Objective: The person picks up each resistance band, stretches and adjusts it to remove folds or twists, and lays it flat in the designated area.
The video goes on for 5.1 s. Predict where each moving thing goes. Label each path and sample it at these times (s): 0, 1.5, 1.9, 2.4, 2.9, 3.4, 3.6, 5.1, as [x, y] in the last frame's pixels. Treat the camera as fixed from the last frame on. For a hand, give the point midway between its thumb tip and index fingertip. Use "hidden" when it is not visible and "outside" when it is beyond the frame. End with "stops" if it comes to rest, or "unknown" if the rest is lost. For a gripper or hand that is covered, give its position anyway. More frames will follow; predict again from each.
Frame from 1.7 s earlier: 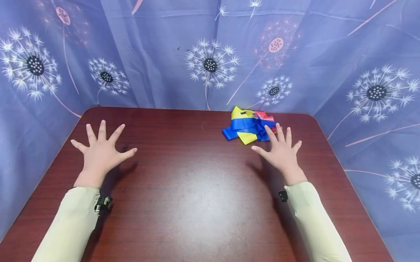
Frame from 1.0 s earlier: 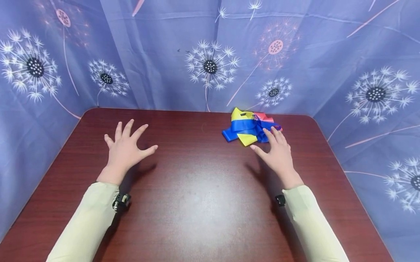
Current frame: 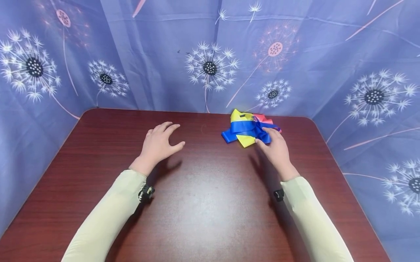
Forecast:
blue resistance band: [249, 127] [249, 127] [249, 127] [248, 127] [245, 128] [242, 127] [240, 130] [224, 150]
left hand: [183, 134] [211, 134] [216, 134] [220, 132] [226, 131] [232, 133] [234, 136] [215, 143]
right hand: [262, 134] [263, 127] [262, 128] [263, 129] [258, 127] [249, 131] [244, 134] [229, 178]

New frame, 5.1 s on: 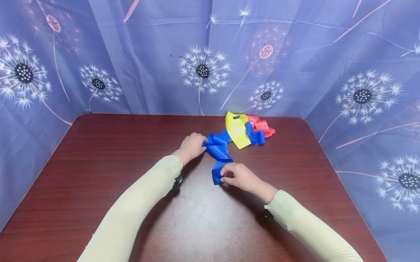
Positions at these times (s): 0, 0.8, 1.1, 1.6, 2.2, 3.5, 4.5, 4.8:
blue resistance band: [219, 151] [209, 158] [204, 160] [204, 162] [206, 165] [202, 164] [202, 161] [201, 166]
left hand: [209, 145] [187, 148] [177, 156] [174, 157] [179, 163] [172, 161] [165, 156] [165, 157]
right hand: [224, 179] [242, 171] [245, 165] [243, 168] [250, 152] [241, 160] stops

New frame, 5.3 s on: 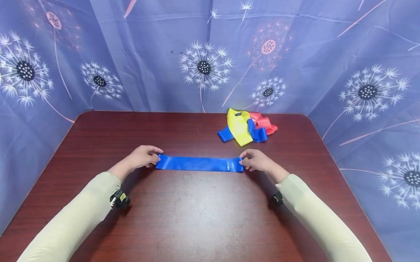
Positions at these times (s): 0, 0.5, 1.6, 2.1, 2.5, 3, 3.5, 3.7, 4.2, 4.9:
blue resistance band: [199, 164] [199, 164] [196, 166] [195, 170] [194, 173] [193, 179] [193, 185] [193, 187] [193, 194] [192, 200]
left hand: [164, 157] [160, 159] [157, 160] [155, 164] [153, 168] [152, 174] [151, 180] [150, 183] [149, 191] [147, 196]
right hand: [242, 161] [242, 163] [241, 161] [241, 165] [240, 169] [241, 176] [241, 181] [242, 184] [243, 190] [244, 196]

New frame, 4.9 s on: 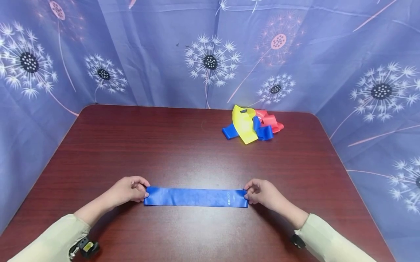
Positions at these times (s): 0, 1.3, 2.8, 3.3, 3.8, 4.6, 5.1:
left hand: [150, 193] [150, 196] [153, 175] [164, 163] [176, 152] [191, 139] [204, 138]
right hand: [248, 195] [247, 200] [251, 174] [255, 159] [257, 146] [257, 141] [256, 139]

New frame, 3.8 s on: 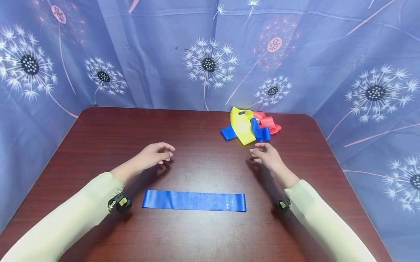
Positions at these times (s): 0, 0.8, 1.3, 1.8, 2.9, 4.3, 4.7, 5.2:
yellow resistance band: [242, 126] [242, 126] [242, 126] [241, 126] [225, 137] [217, 151] [218, 150] [213, 145]
left hand: [175, 153] [189, 140] [203, 139] [210, 138] [219, 147] [204, 148] [202, 146] [182, 140]
right hand: [255, 147] [255, 141] [254, 140] [253, 139] [216, 156] [237, 151] [243, 150] [252, 151]

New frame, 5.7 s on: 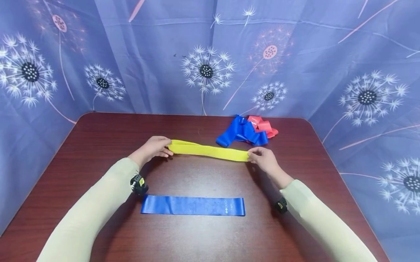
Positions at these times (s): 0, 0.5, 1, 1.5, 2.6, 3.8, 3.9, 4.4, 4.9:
yellow resistance band: [209, 151] [207, 152] [206, 159] [204, 162] [200, 163] [198, 166] [198, 167] [198, 169] [197, 172]
left hand: [174, 144] [173, 144] [172, 150] [169, 152] [164, 156] [160, 160] [160, 160] [159, 163] [158, 165]
right hand: [251, 154] [249, 153] [248, 155] [246, 161] [242, 160] [243, 164] [243, 165] [243, 168] [242, 171]

